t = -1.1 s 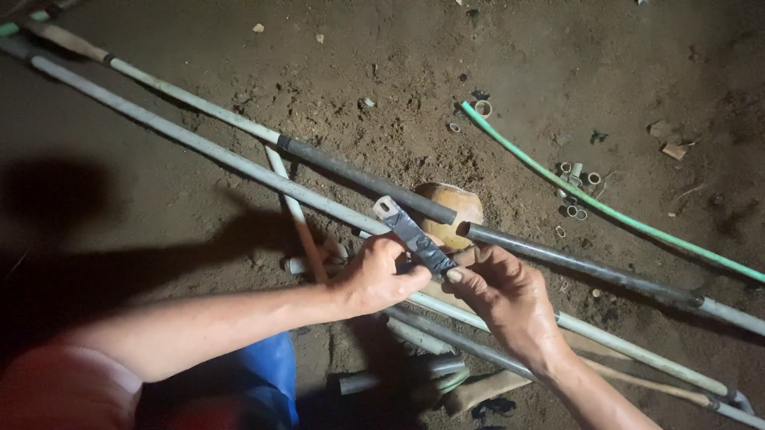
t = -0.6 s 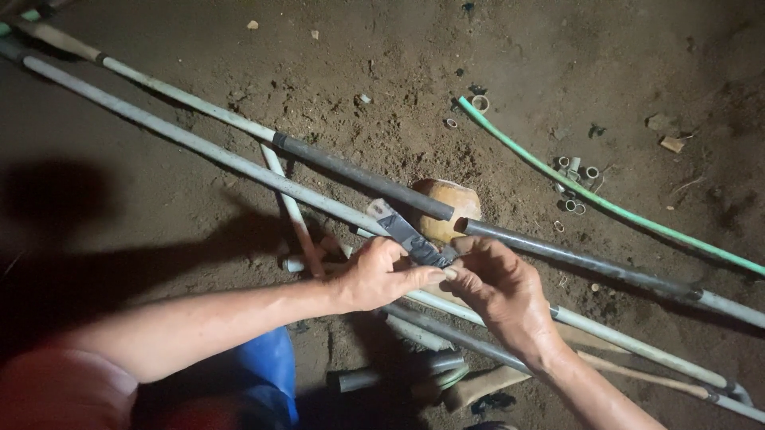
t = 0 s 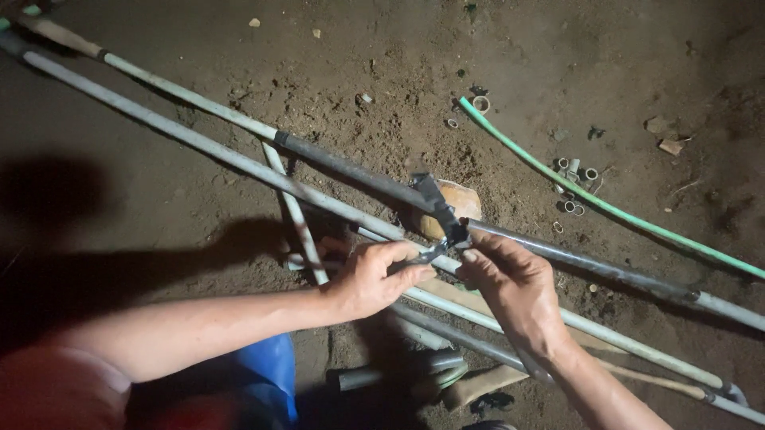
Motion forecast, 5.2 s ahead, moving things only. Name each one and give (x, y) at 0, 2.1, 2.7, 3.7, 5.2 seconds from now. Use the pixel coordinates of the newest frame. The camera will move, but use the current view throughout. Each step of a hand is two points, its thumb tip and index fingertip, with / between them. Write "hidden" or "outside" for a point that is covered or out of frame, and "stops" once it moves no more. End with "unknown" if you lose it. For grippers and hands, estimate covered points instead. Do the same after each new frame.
saw blade with black-taped handle: (476, 265) (478, 313) (471, 261) (449, 248) (447, 260)
strip of black tape: (417, 258) (398, 256) hidden (417, 251) (406, 257)
left hand: (434, 275)/(428, 273) (390, 219)/(384, 215) (428, 277)/(428, 246) (443, 260)/(436, 262) (441, 261)/(429, 266)
right hand: (465, 258)/(462, 242) (445, 319)/(431, 324) (465, 267)/(463, 258) (452, 263)/(444, 250) (429, 282)/(447, 259)

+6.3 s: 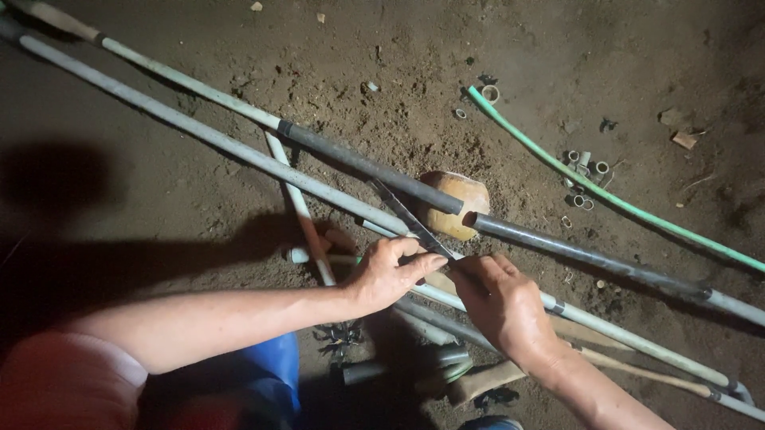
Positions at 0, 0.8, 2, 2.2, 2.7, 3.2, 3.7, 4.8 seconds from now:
saw blade with black-taped handle: (454, 260) (503, 250) (548, 275) (538, 273) (557, 268) (539, 301) (547, 285) (574, 300)
strip of black tape: (409, 259) hidden (414, 320) (415, 318) (417, 295) (422, 312) (416, 300) (490, 258)
left hand: (441, 263)/(432, 271) (482, 244)/(446, 248) (527, 229)/(496, 233) (524, 238)/(501, 238) (518, 245)/(492, 241) (529, 281)/(477, 252) (516, 254)/(477, 257) (506, 286)/(485, 256)
right hand: (455, 276)/(451, 267) (497, 274)/(497, 268) (532, 278)/(552, 271) (519, 283)/(544, 249) (551, 289)/(557, 270) (520, 305)/(530, 289) (543, 292)/(549, 275) (560, 310)/(547, 327)

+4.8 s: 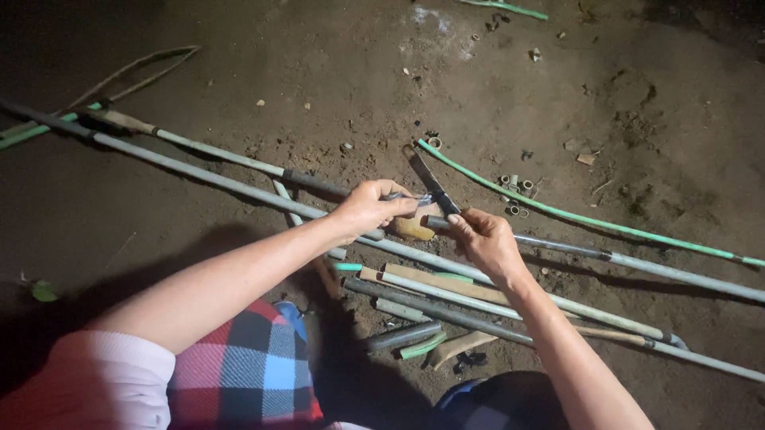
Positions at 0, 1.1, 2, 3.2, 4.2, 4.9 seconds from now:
saw blade with black-taped handle: (454, 213) (444, 212) (446, 201) (433, 203) (423, 197) (431, 207)
left hand: (416, 208)/(409, 202) (422, 186)/(417, 189) (420, 189)/(415, 190) (415, 184)/(412, 192) (414, 182)/(409, 192) (424, 190)/(419, 205)
right hand: (447, 218)/(446, 233) (429, 222)/(439, 210) (436, 207)/(455, 211) (443, 216)/(441, 210) (429, 222)/(431, 193) (424, 212)/(427, 183)

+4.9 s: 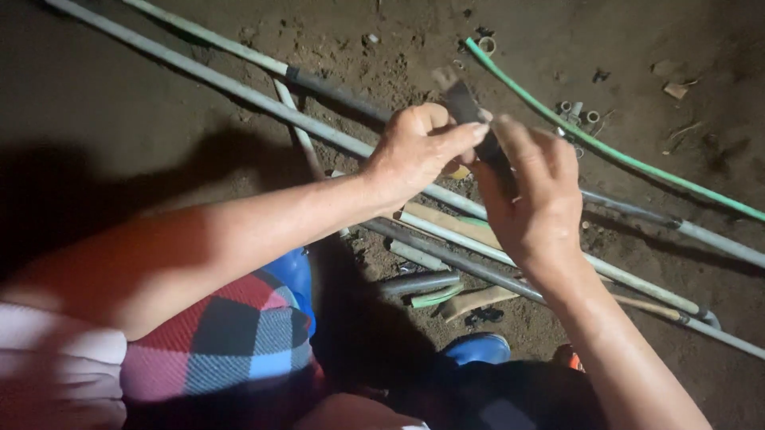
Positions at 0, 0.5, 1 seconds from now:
saw blade with black-taped handle: (495, 160) (468, 187) (484, 190)
left hand: (493, 134)/(476, 153) (449, 165)/(441, 171) (347, 251)/(346, 239)
right hand: (480, 163)/(498, 122) (468, 157)/(467, 149) (491, 166)/(494, 175)

